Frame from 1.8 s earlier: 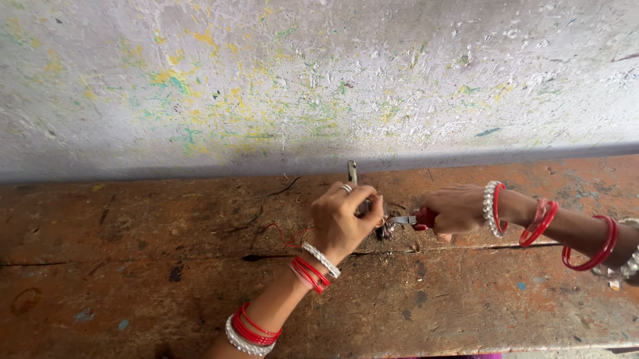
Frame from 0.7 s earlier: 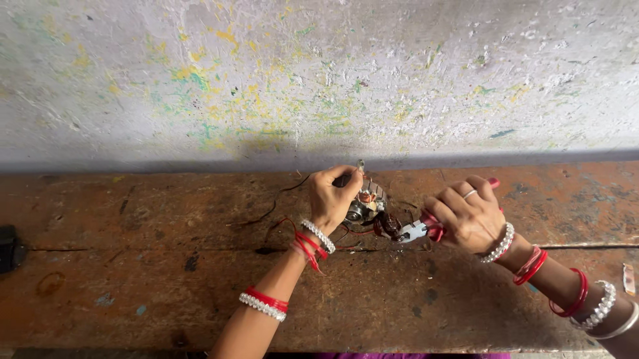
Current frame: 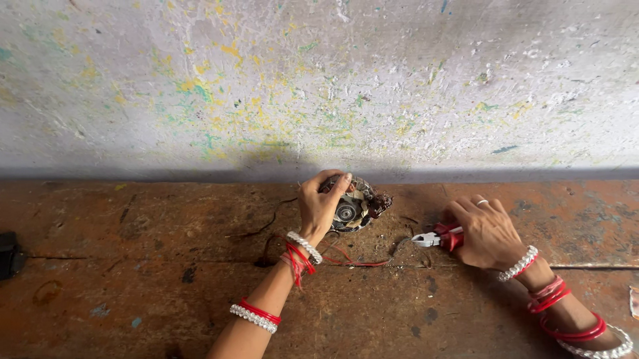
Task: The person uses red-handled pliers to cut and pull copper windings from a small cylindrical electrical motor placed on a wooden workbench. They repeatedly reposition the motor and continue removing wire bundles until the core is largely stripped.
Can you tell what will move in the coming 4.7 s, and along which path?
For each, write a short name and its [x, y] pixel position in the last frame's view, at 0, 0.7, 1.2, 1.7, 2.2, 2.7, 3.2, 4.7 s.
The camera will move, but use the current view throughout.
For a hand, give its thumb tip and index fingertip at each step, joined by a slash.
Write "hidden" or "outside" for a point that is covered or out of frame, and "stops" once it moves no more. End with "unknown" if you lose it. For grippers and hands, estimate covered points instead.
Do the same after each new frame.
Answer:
small electric motor stator with shaft: [349, 205] [352, 210] [348, 215] [342, 236] [341, 233] [346, 213] [370, 206] [360, 209]
red-handled pliers: [447, 237] [449, 236] [447, 235] [443, 234] [455, 227] [455, 227] [455, 227] [439, 203]
left hand: [347, 179]/[345, 179] [342, 173]/[351, 190] [342, 176]/[351, 188] [350, 190]/[351, 186] [349, 186]/[352, 184] [330, 167]/[352, 182] [380, 223]/[376, 192] [354, 229]/[365, 198]
right hand: [456, 241]/[446, 214] [462, 248]/[445, 217] [458, 245]/[447, 218] [451, 245]/[440, 215] [367, 273]/[366, 231] [344, 194]/[351, 181] [412, 202]/[407, 209] [438, 212]/[434, 191]

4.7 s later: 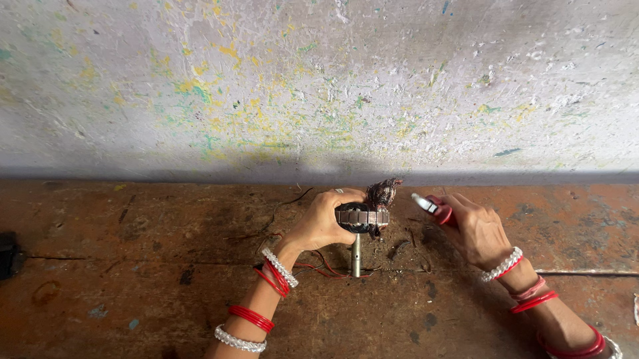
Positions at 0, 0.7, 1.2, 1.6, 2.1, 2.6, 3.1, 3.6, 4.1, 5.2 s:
small electric motor stator with shaft: [360, 217] [375, 218] [373, 216] [371, 215] [376, 216] [376, 218] [377, 217] [376, 217] [376, 216] [382, 227]
red-handled pliers: [442, 212] [429, 209] [419, 203] [412, 199] [415, 208] [419, 218] [422, 218] [422, 215] [421, 219] [425, 237]
left hand: [354, 238]/[365, 206] [385, 240]/[381, 210] [384, 236]/[378, 195] [385, 232]/[383, 196] [396, 239]/[377, 200] [387, 234]/[379, 210] [391, 229]/[382, 207] [392, 231]/[380, 207] [394, 229]/[384, 202] [377, 203]/[377, 216]
right hand: [442, 220]/[438, 199] [436, 222]/[426, 180] [429, 215]/[416, 191] [435, 212]/[426, 199] [437, 226]/[422, 216] [443, 243]/[432, 240] [429, 239]/[418, 237] [425, 231]/[420, 197] [438, 237]/[438, 213] [463, 263]/[428, 264]

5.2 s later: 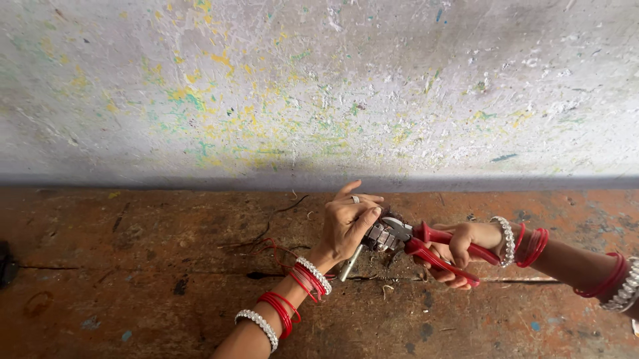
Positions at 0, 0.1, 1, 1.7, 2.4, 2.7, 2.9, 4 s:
small electric motor stator with shaft: [380, 234] [381, 237] [380, 231] [383, 220] [385, 226] [387, 228] [387, 233] [381, 244]
red-handled pliers: [424, 245] [424, 247] [428, 244] [417, 248] [418, 240] [422, 243] [424, 248] [426, 258]
left hand: [376, 211]/[376, 223] [377, 210]/[377, 222] [388, 202]/[361, 226] [397, 209]/[385, 209] [384, 196]/[381, 210] [388, 200]/[384, 210] [389, 199]/[384, 211] [383, 203]/[376, 226]
right hand: [462, 269]/[427, 271] [454, 270]/[425, 268] [426, 266]/[427, 237] [413, 271]/[424, 240] [432, 263]/[431, 227] [457, 265]/[438, 241] [457, 273]/[430, 252] [447, 280]/[428, 279]

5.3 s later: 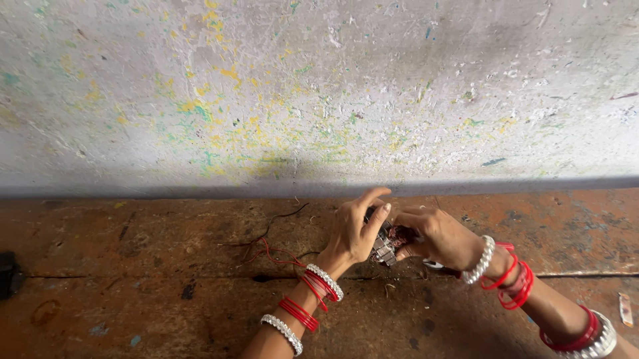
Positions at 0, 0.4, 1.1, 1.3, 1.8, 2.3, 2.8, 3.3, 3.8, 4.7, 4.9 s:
small electric motor stator with shaft: [384, 246] [380, 247] [388, 212] [390, 209] [394, 213] [390, 215] [376, 225] stops
red-handled pliers: [438, 264] [438, 264] [438, 264] [438, 264] [438, 264] [438, 264] [438, 264] [462, 261] [459, 245] [430, 249] [429, 248]
left hand: [383, 205]/[387, 192] [383, 207]/[388, 196] [376, 206]/[360, 169] [398, 236]/[381, 185] [393, 227]/[353, 162] [358, 197]/[361, 205] [351, 191]/[361, 198] [352, 190]/[362, 196] [350, 190]/[360, 195] [356, 192]/[366, 198] [356, 191]/[366, 198]
right hand: [395, 256]/[392, 230] [403, 247]/[396, 228] [405, 207]/[420, 214] [415, 212]/[417, 207] [414, 221]/[412, 221] [415, 222]/[413, 218] [402, 263]/[404, 232] [486, 281]/[459, 241] [466, 253]/[466, 241] [434, 262]/[422, 236] [435, 263]/[426, 243]

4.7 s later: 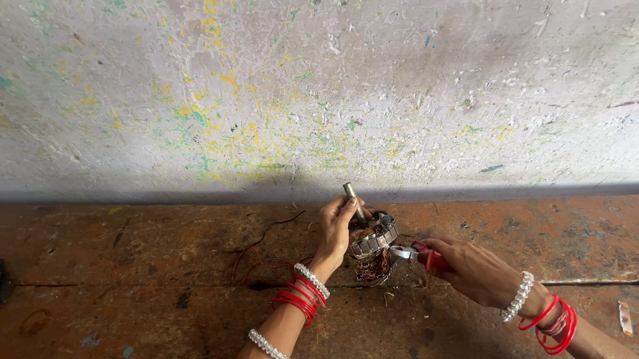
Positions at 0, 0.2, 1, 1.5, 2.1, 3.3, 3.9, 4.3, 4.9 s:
red-handled pliers: [428, 258] [427, 257] [412, 265] [409, 259] [408, 263] [445, 247] stops
right hand: [432, 271]/[420, 245] [433, 272]/[424, 252] [418, 286]/[415, 270] [419, 285]/[416, 269] [435, 271]/[417, 270] [446, 256]/[454, 239] [375, 281]/[359, 248] [380, 282]/[365, 264] [415, 290]/[411, 284]

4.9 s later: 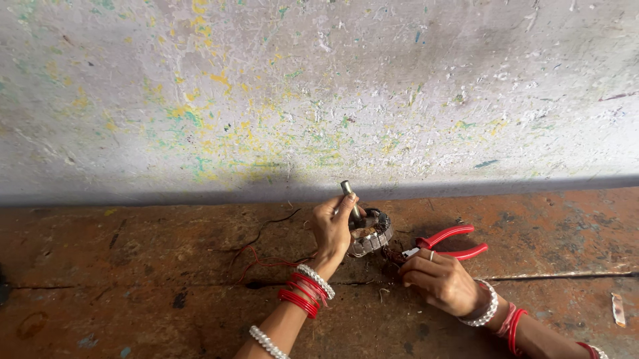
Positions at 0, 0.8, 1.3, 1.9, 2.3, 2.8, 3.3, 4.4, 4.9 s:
small electric motor stator with shaft: [369, 234] [371, 236] [357, 228] [350, 229] [346, 229] [349, 227] [347, 230] [363, 232] [363, 231]
red-handled pliers: [435, 249] [439, 255] [448, 235] [414, 222] [398, 218] [391, 215] [395, 224] [404, 229] [411, 230]
left hand: [351, 198]/[358, 206] [353, 198]/[358, 207] [327, 196]/[337, 201] [335, 199]/[343, 207] [334, 197]/[342, 206] [330, 197]/[340, 207] [334, 197]/[342, 207] [363, 213]/[342, 231] [357, 204]/[361, 211]
right hand: [412, 288]/[408, 282] [467, 263]/[445, 238] [451, 246]/[445, 219] [430, 221]/[411, 197] [413, 215]/[402, 192] [394, 211]/[390, 185] [399, 226]/[393, 202] [425, 234]/[405, 227] [425, 246]/[389, 204]

